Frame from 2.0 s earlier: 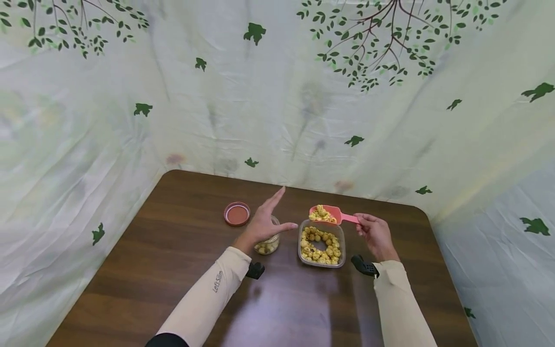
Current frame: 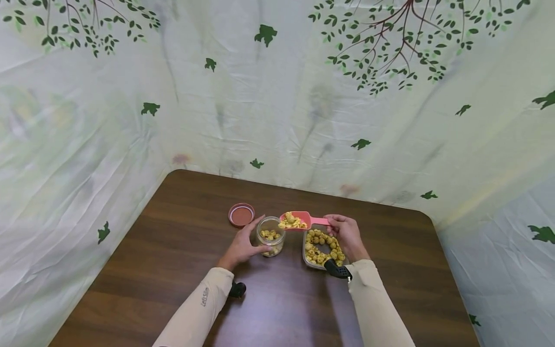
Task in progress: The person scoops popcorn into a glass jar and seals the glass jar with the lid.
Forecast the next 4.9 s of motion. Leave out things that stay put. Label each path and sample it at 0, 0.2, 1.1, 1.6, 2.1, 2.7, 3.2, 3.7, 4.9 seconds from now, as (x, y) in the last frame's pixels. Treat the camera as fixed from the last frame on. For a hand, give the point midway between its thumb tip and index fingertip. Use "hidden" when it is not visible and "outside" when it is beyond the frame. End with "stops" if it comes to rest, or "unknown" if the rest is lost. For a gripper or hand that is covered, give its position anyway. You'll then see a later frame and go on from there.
pink plastic scoop: (304, 221) (303, 222) (300, 223) (295, 221) (293, 220) (293, 219) (294, 219) (304, 215) (341, 215)
left hand: (261, 232) (261, 231) (262, 231) (261, 231) (262, 231) (262, 230) (261, 230) (264, 222) (302, 220)
right hand: (319, 217) (318, 217) (313, 215) (307, 211) (304, 210) (306, 211) (307, 212) (320, 209) (360, 213)

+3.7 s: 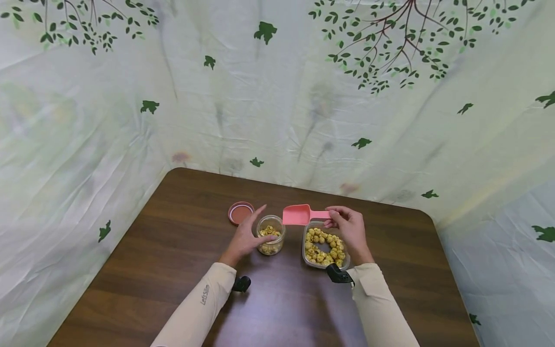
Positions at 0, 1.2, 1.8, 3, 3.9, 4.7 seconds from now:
pink plastic scoop: (304, 215) (341, 214) (349, 224) (353, 235) (354, 238) (346, 243)
left hand: (264, 222) (302, 219) (310, 233) (303, 246) stops
right hand: (320, 209) (360, 212) (368, 219) (368, 226) (362, 226) (351, 229)

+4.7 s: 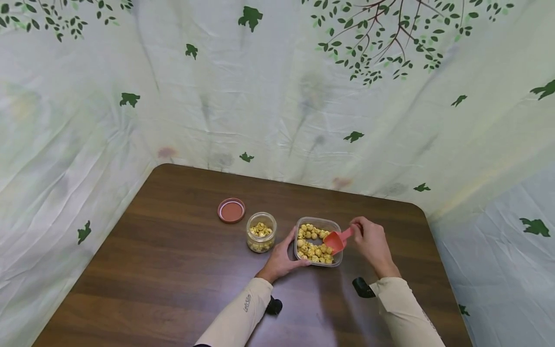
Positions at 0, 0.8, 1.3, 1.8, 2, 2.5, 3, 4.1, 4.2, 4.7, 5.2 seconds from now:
pink plastic scoop: (338, 240) (333, 245) (330, 249) (326, 251) (325, 251) (322, 251) (323, 249) (326, 246) stops
right hand: (343, 225) (342, 234) (342, 239) (338, 244) (337, 246) (335, 246) (337, 246) stops

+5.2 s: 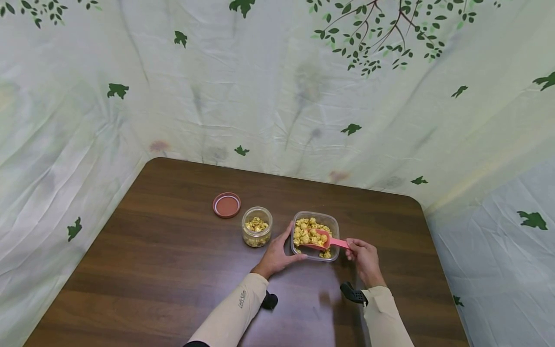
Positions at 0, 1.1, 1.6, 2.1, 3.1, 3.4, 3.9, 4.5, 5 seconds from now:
pink plastic scoop: (326, 240) (330, 236) (329, 233) (330, 228) (331, 210) (328, 208) (316, 205) (302, 205) (297, 207)
right hand: (338, 241) (343, 238) (343, 234) (344, 229) (348, 213) (345, 210) (333, 206) (320, 204) (314, 206)

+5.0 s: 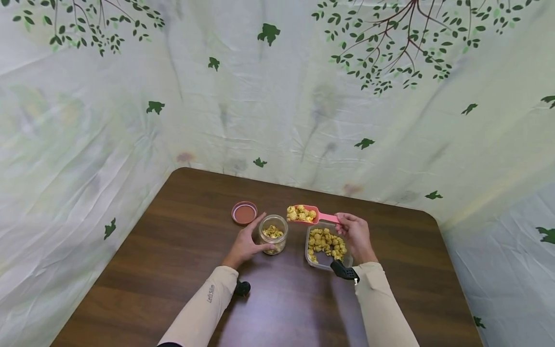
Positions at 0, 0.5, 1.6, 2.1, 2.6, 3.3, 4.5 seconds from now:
pink plastic scoop: (312, 215) (307, 220) (301, 221) (299, 220) (296, 219) (298, 218) (319, 213)
left hand: (262, 230) (264, 229) (263, 229) (263, 229) (263, 229) (264, 230) (267, 217)
right hand: (328, 215) (322, 217) (316, 216) (314, 211) (309, 210) (311, 209) (338, 207)

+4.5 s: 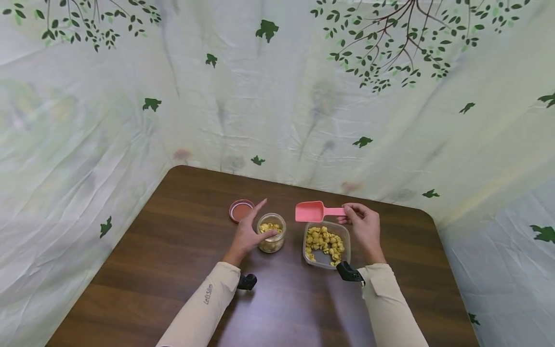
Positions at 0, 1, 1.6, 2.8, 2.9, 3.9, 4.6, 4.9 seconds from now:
pink plastic scoop: (317, 212) (345, 212) (351, 220) (348, 229) (348, 230) (340, 236) (337, 241) (337, 241)
left hand: (265, 216) (296, 220) (307, 232) (304, 245) stops
right hand: (336, 206) (363, 209) (370, 217) (362, 224) (361, 224) (351, 229) (346, 234) (347, 234)

